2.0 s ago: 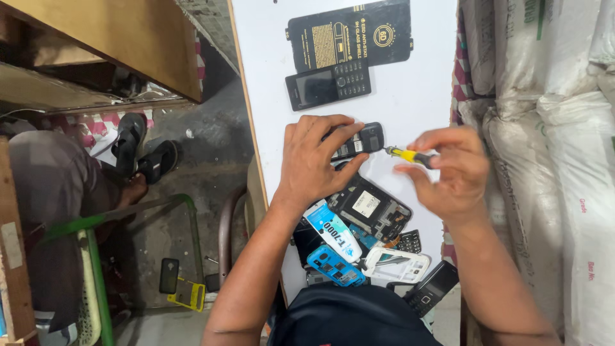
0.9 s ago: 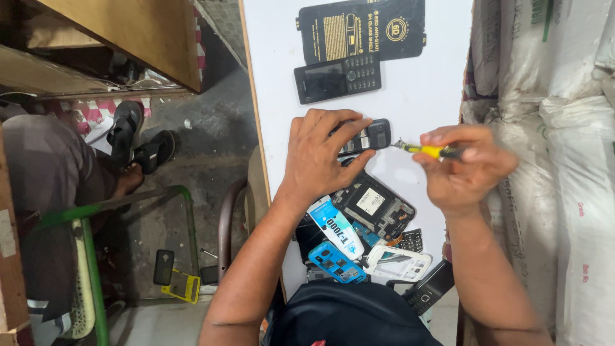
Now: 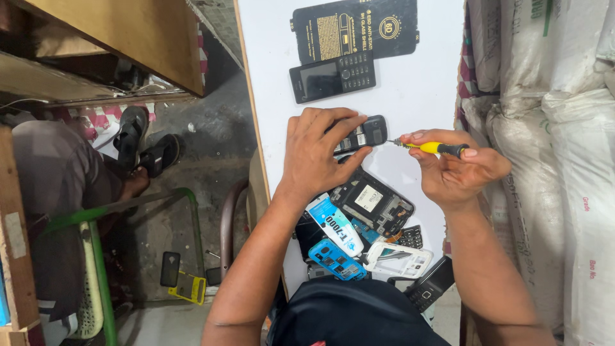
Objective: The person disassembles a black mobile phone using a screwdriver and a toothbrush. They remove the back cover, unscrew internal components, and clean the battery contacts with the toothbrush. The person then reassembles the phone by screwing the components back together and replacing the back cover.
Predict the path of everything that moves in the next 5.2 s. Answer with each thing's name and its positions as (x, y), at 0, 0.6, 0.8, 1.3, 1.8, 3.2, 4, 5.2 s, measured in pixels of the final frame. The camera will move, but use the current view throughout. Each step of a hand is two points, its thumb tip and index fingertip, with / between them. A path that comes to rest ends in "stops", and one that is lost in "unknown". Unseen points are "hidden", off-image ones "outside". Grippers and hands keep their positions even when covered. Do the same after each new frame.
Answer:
yellow and black screwdriver: (430, 147) (414, 153) (411, 149) (403, 144) (418, 139) (440, 139) (408, 144) (414, 146)
left hand: (369, 150)/(363, 119) (368, 150)/(362, 119) (367, 149)/(361, 118) (367, 149)/(360, 117) (366, 150)/(360, 119) (367, 152)/(360, 119) (367, 151)/(359, 119) (325, 159)/(335, 114)
right hand: (414, 146)/(461, 153) (398, 155)/(444, 159) (406, 158)/(437, 155) (414, 149)/(425, 146) (416, 137)/(461, 128) (425, 140)/(477, 134) (405, 148)/(439, 140) (404, 148)/(444, 140)

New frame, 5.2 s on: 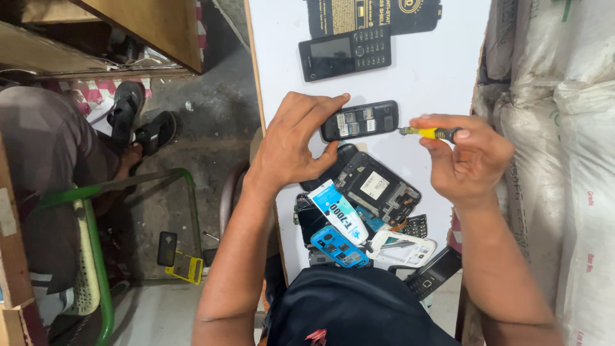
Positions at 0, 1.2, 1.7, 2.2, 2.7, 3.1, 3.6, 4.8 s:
yellow and black screwdriver: (429, 133) (437, 134) (469, 121) (450, 120) (438, 133) (446, 183) (403, 226) (403, 225)
black mobile phone body: (359, 121) (356, 121) (359, 121) (366, 116) (362, 146) (320, 146) (320, 145) (320, 159)
phone front cover with keypad: hidden hidden hidden hidden (362, 146) (320, 146) (320, 145) (320, 156)
left hand: (331, 144)/(346, 95) (329, 142)/(342, 98) (330, 143)/(345, 102) (354, 138)/(353, 102) (372, 161)/(367, 127) (342, 150)/(344, 139) (319, 141)/(300, 105) (352, 166)/(295, 126)
right hand: (418, 135)/(463, 127) (425, 134)/(481, 132) (449, 122)/(514, 116) (437, 132)/(496, 92) (434, 146)/(440, 133) (443, 190)/(424, 163) (388, 217)/(380, 200) (387, 208)/(381, 195)

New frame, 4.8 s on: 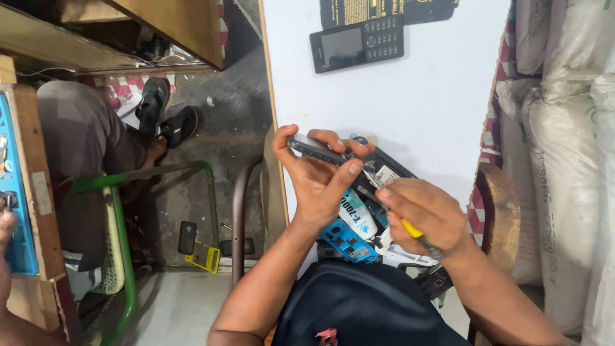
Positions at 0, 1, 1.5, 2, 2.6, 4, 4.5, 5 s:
yellow and black screwdriver: (408, 223) (410, 206) (416, 180) (432, 216) (456, 185) (408, 113) (396, 117) (368, 125)
black mobile phone body: (327, 156) (327, 161) (331, 163) (331, 162) (348, 150) (357, 130) (356, 133) (353, 133)
left hand: (359, 163)/(303, 124) (355, 166)/(302, 133) (360, 178)/(310, 137) (366, 170)/(311, 142) (378, 173)/(325, 110) (356, 151)/(345, 112) stops
right hand: (394, 205)/(387, 192) (392, 197)/(380, 178) (414, 175)/(389, 173) (414, 207)/(403, 186) (418, 179)/(491, 146) (389, 115)/(436, 108) (383, 117)/(420, 113) (379, 127)/(368, 125)

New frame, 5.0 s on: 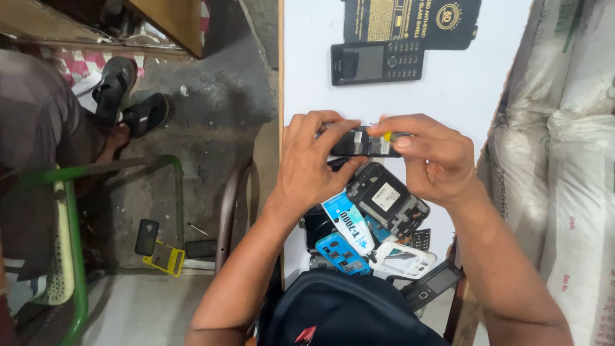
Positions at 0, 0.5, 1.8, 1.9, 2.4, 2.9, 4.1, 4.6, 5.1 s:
yellow and black screwdriver: (389, 137) (382, 136) (400, 125) (399, 127) (407, 120) (426, 113) (444, 90) (456, 88) (460, 112)
black mobile phone body: (363, 142) (356, 139) (362, 141) (364, 140) (365, 140) (365, 141) (370, 133) (365, 131) (356, 131)
left hand: (362, 162)/(358, 123) (365, 159)/(354, 119) (365, 160)/(356, 124) (364, 159)/(356, 123) (366, 160)/(357, 125) (365, 159)/(356, 123) (364, 127)/(372, 107) (335, 154)/(336, 117) (343, 142)/(342, 87)
right hand: (396, 139)/(395, 139) (377, 143)/(404, 143) (394, 132)/(442, 115) (401, 131)/(429, 115) (402, 134)/(448, 111) (410, 114)/(466, 100) (441, 95)/(494, 73) (458, 93)/(488, 65) (507, 111)/(467, 112)

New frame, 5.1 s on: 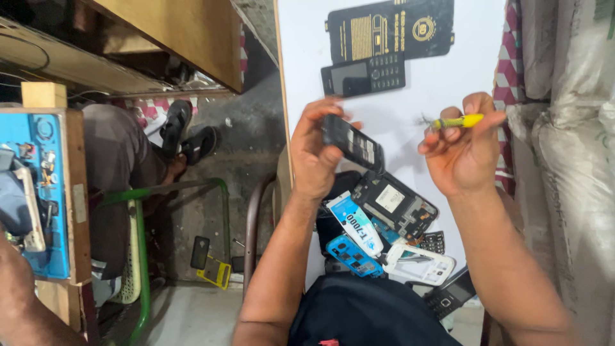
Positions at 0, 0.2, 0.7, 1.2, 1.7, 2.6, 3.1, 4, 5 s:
yellow and black screwdriver: (459, 121) (454, 140) (446, 162) (381, 205) (430, 158) (415, 208) (389, 214) (429, 197) (428, 164)
black mobile phone body: (352, 143) (341, 158) (334, 173) (338, 169) (337, 160) (329, 163) (326, 156) (347, 163) (358, 161)
phone front cover with keypad: hidden hidden hidden hidden (337, 160) hidden hidden hidden (372, 145)
left hand: (339, 152)/(339, 109) (304, 116)/(328, 106) (294, 129)/(349, 130) (290, 121)/(337, 135) (306, 148)/(297, 106) (323, 137)/(306, 115) (339, 144)/(300, 125) (357, 174)/(333, 127) (369, 170)/(352, 111)
right hand: (502, 116)/(468, 120) (467, 137)/(465, 134) (448, 169)/(425, 158) (353, 211)/(364, 210) (426, 167)/(408, 142) (398, 199)/(381, 184) (375, 194)/(368, 181) (415, 191)/(396, 174) (402, 161)/(410, 143)

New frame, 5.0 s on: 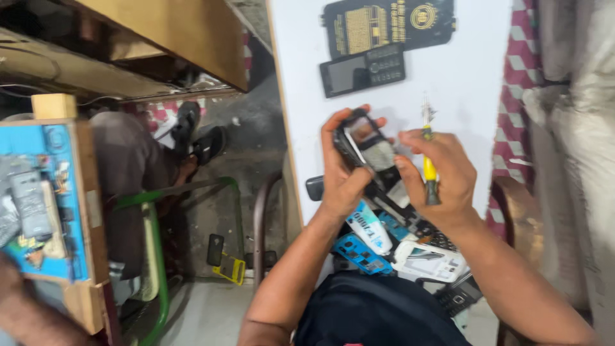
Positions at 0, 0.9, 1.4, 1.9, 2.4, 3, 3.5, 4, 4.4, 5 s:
yellow and black screwdriver: (429, 159) (381, 180) (444, 172) (432, 168) (434, 193) (449, 183) (446, 180) (427, 184) (424, 196) (426, 191)
black mobile phone body: (357, 159) (356, 170) (361, 169) (369, 156) (363, 161) (369, 168) (370, 166) (395, 174) (389, 170) (386, 183)
phone front cover with keypad: (370, 142) (386, 118) stops
left hand: (369, 167)/(349, 108) (323, 150)/(357, 117) (320, 138)/(365, 112) (369, 153)/(369, 123) (366, 157)/(362, 126) (367, 169)/(376, 137) (373, 166)/(374, 136) (401, 180)/(408, 136) (390, 182)/(396, 136) (385, 159)/(397, 152)
right hand: (403, 156)/(409, 138) (360, 180)/(360, 166) (416, 182)/(426, 162) (402, 183)/(412, 159) (428, 191)/(415, 163) (444, 177)/(418, 164) (414, 175)/(425, 162) (413, 167)/(419, 173) (401, 178)/(414, 188) (395, 173)/(416, 180)

